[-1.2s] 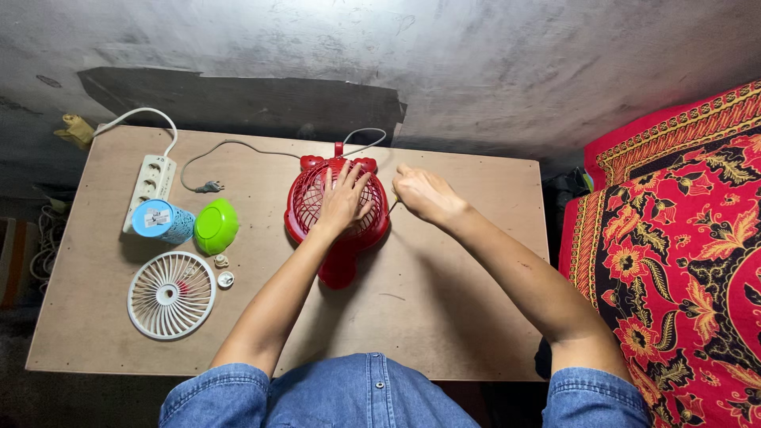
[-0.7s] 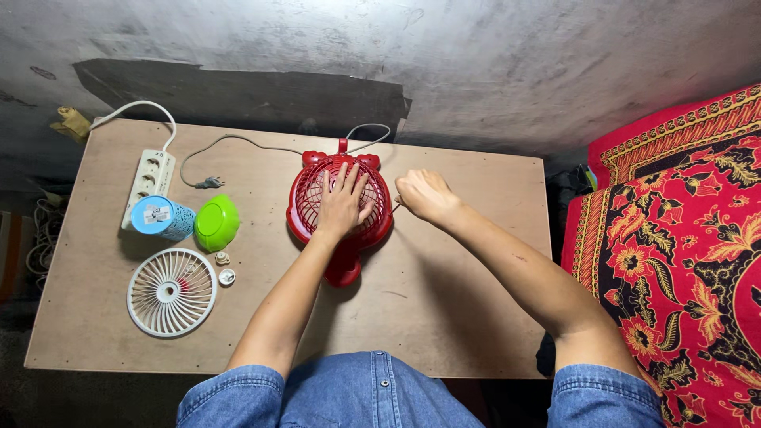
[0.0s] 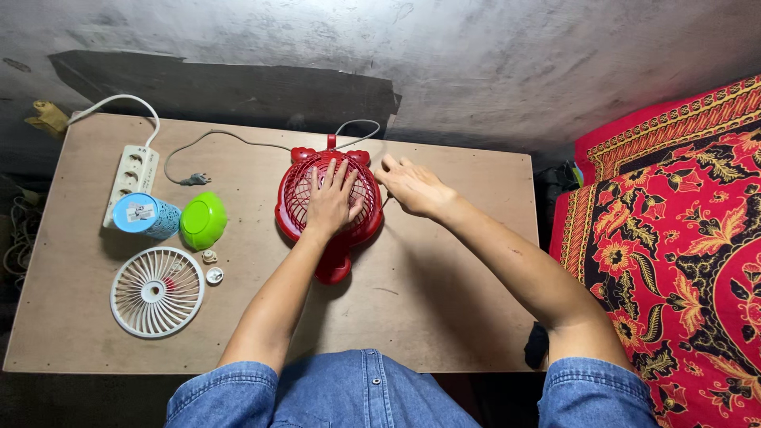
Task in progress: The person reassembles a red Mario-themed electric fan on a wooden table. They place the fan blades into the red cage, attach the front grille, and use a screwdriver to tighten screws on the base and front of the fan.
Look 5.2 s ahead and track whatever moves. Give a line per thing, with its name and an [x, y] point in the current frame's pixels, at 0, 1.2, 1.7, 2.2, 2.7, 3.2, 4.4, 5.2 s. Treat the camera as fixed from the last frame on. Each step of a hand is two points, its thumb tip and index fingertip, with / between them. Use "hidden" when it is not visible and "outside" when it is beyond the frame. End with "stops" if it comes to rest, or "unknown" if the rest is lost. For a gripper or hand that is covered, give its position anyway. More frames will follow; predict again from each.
yellow and black screwdriver: [389, 196] [388, 196] [390, 195] [387, 194] [389, 194] [386, 191] [394, 180] [404, 186]
left hand: [360, 199]/[353, 169] [361, 199]/[354, 170] [363, 199]/[355, 171] [364, 200]/[355, 172] [363, 200]/[358, 175] [398, 200]/[386, 187] [398, 195]/[385, 181] [402, 197]/[393, 189]
right hand: [393, 194]/[384, 181] [390, 200]/[385, 179] [390, 190]/[404, 184] [392, 192]/[393, 190] [395, 188]/[393, 185] [377, 182]/[394, 164] [390, 185]/[407, 174] [395, 184]/[412, 175]

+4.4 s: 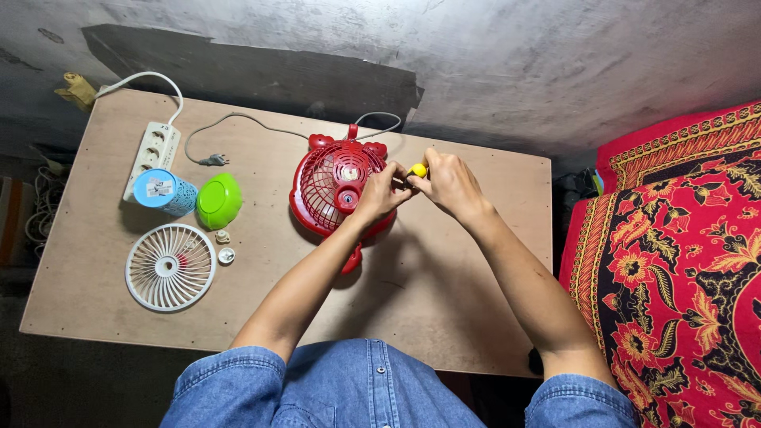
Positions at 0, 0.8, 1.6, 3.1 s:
red electric fan: [342, 194] [342, 194] [342, 194] [346, 239]
left hand: [416, 189]/[403, 174] [419, 192]/[411, 183] [414, 195]/[413, 188] [374, 222]/[363, 194]
right hand: [410, 178]/[428, 168] [416, 177]/[434, 170] [417, 187]/[418, 174] [428, 177]/[438, 161]

